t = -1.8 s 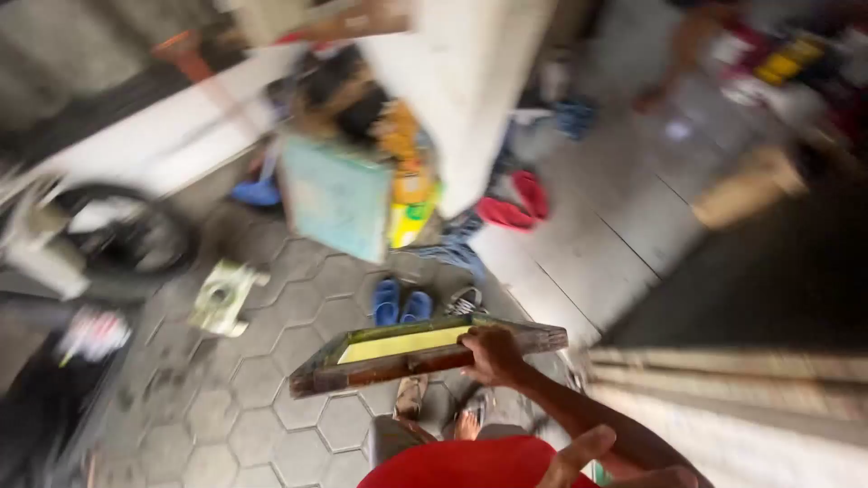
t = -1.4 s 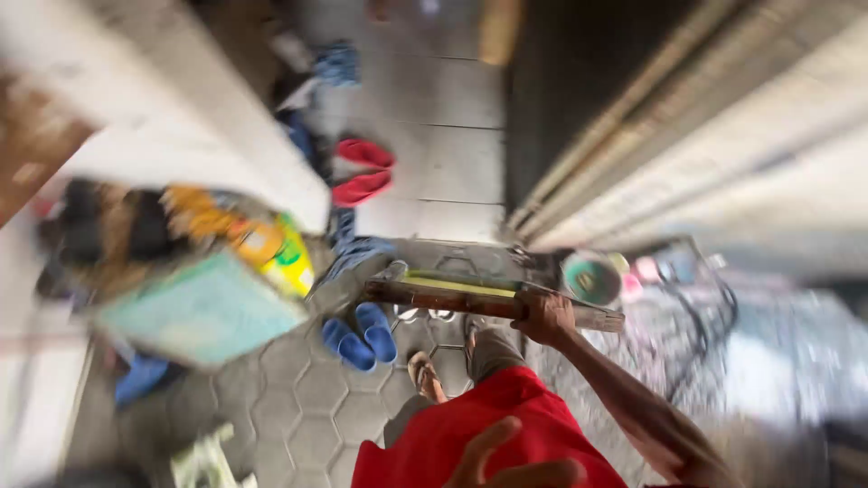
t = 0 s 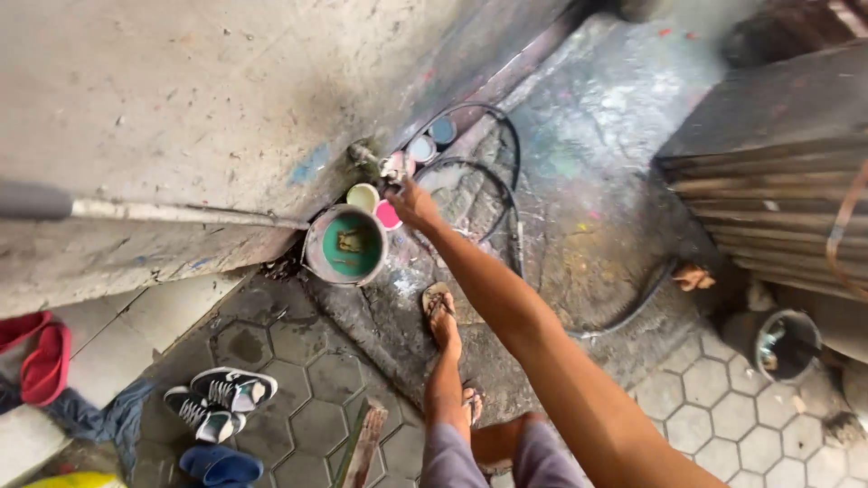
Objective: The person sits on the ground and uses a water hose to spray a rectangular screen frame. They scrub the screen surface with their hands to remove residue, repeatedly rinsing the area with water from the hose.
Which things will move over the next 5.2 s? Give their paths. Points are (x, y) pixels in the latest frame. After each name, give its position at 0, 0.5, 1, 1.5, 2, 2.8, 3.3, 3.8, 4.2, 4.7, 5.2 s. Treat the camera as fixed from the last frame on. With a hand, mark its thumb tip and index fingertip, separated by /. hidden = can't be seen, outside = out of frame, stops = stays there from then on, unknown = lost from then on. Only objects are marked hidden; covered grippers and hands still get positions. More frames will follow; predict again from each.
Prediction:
wooden screen-printing frame with yellow-green mesh: hidden hidden (528, 208) (571, 205) (578, 211) (586, 219) stops
dark rubber water hose: (518, 258) (518, 258) (518, 258) (518, 258) (523, 315) (540, 311) (533, 313) (526, 313) (531, 310) stops
right hand: (390, 193)/(401, 181) (381, 190)/(371, 180) (596, 343)/(604, 334) (614, 325)/(623, 326) (629, 320)/(639, 313) (584, 305)/(583, 296) (583, 311)/(587, 304) (600, 301)/(609, 299) (603, 297)/(611, 293) stops

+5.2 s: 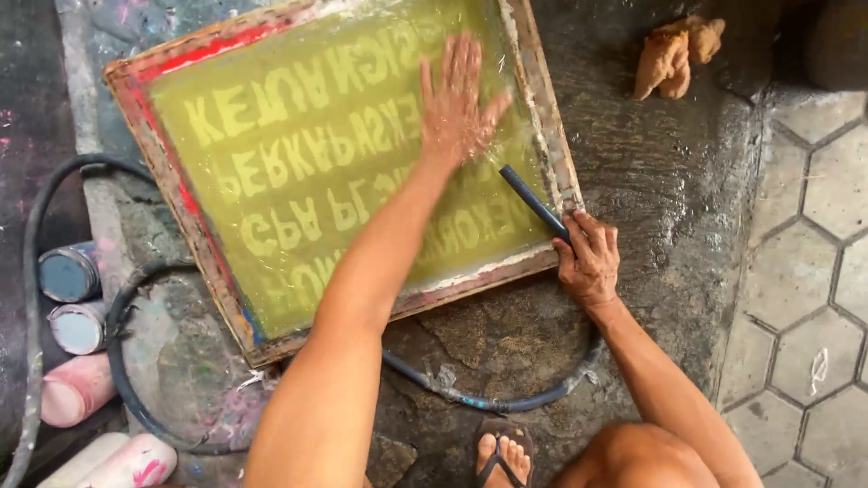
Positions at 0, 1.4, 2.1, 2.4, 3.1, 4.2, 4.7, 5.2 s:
left hand: (502, 96)/(466, 46) (397, 246)/(334, 225) (435, 216)/(391, 184) (325, 272)/(262, 256) (471, 238)/(419, 200) (430, 224)/(376, 178) (305, 211)/(235, 181) (287, 126)/(241, 103)
right hand: (556, 239)/(565, 217) (498, 319)/(492, 300) (509, 320)/(509, 304) (517, 328)/(515, 306) (535, 326)/(536, 313) (538, 238)/(546, 218) stops

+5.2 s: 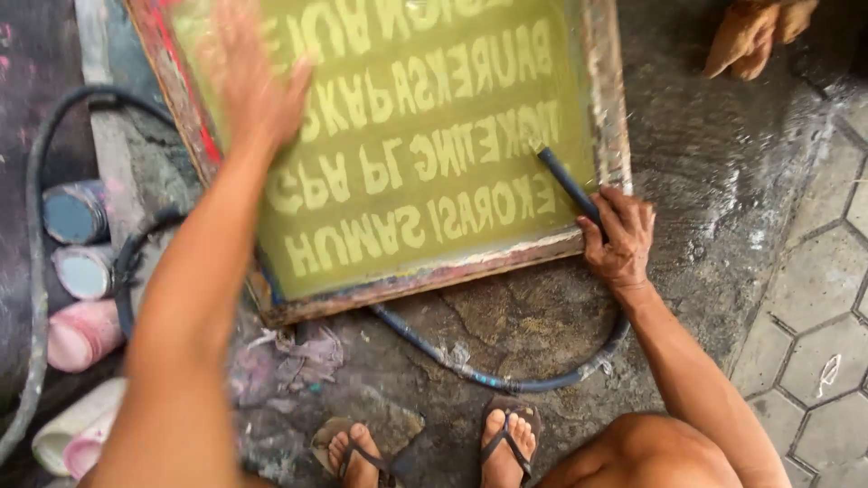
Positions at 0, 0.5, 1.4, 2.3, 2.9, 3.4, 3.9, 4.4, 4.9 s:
left hand: (320, 71)/(269, 39) (582, 59)/outside (526, 50)/outside (407, 22)/outside (562, 92)/(525, 38) (371, 229)/(315, 186) (351, 31)/(311, 8) (541, 107)/(499, 48) (278, 197)/(211, 178)

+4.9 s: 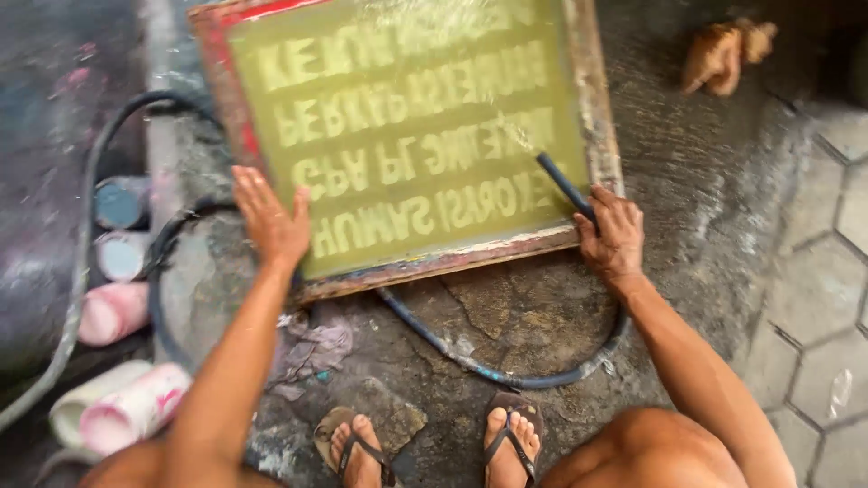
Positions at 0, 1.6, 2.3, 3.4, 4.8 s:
wooden screen-printing frame with yellow-green mesh: (414, 125) hidden (469, 132) (469, 127) (453, 111)
right hand: (577, 217)/(589, 204) (769, 292)/(765, 297) (681, 324)/(683, 303) (537, 279)/(537, 259) (565, 266)/(573, 251)

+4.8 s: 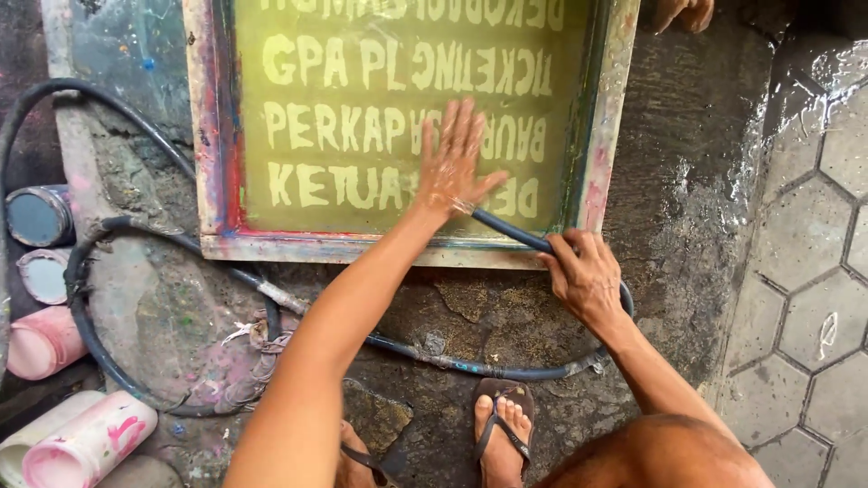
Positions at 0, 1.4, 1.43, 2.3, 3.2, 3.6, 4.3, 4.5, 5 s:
dark rubber water hose: (441, 361) (449, 343) (449, 344) (435, 357) (441, 349) (439, 348) (448, 350) stops
left hand: (495, 165)/(466, 107) (357, 87)/(306, 45) (363, 102)/(312, 61) (442, 55)/(404, 1) (350, 89)/(308, 39) (521, 98)/(510, 46) (501, 86)/(524, 83) (506, 83)/(522, 84) (494, 35)/outside
right hand: (542, 252)/(549, 236) (583, 204)/(592, 192) (584, 203)/(593, 192) (581, 204)/(591, 185) stops

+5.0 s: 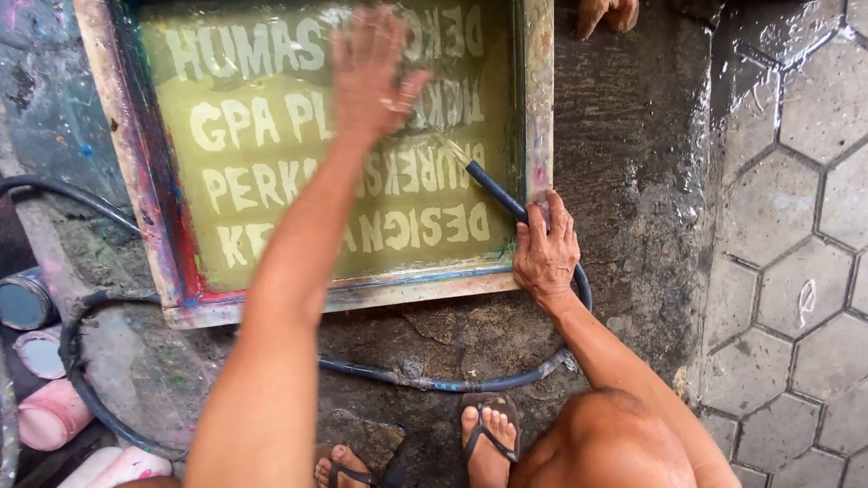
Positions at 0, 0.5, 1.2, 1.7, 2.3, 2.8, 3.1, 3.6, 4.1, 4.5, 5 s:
dark rubber water hose: (414, 382) (413, 384) (409, 394) (386, 430) (399, 404) (359, 412) (364, 399) (376, 399) (400, 399) (408, 376) (407, 384)
left hand: (416, 66)/(387, 14) (427, 151)/(376, 101) (433, 187)/(384, 129) (421, 125)/(405, 71) (424, 232)/(401, 200) (487, 370)/(477, 306) (508, 382)/(500, 329) (483, 321)/(457, 264) (438, 230)/(402, 187) (359, 216)/(327, 174) (374, 203)/(336, 162)
right hand: (523, 223)/(529, 204) (515, 225)/(524, 203) (502, 237)/(513, 222) (469, 376)/(459, 340) (425, 264)/(433, 251) (353, 128)/(359, 113) (327, 124)/(332, 106) (391, 182)/(405, 183) (449, 231)/(447, 203) (495, 241)/(487, 229) (492, 241)/(490, 218)

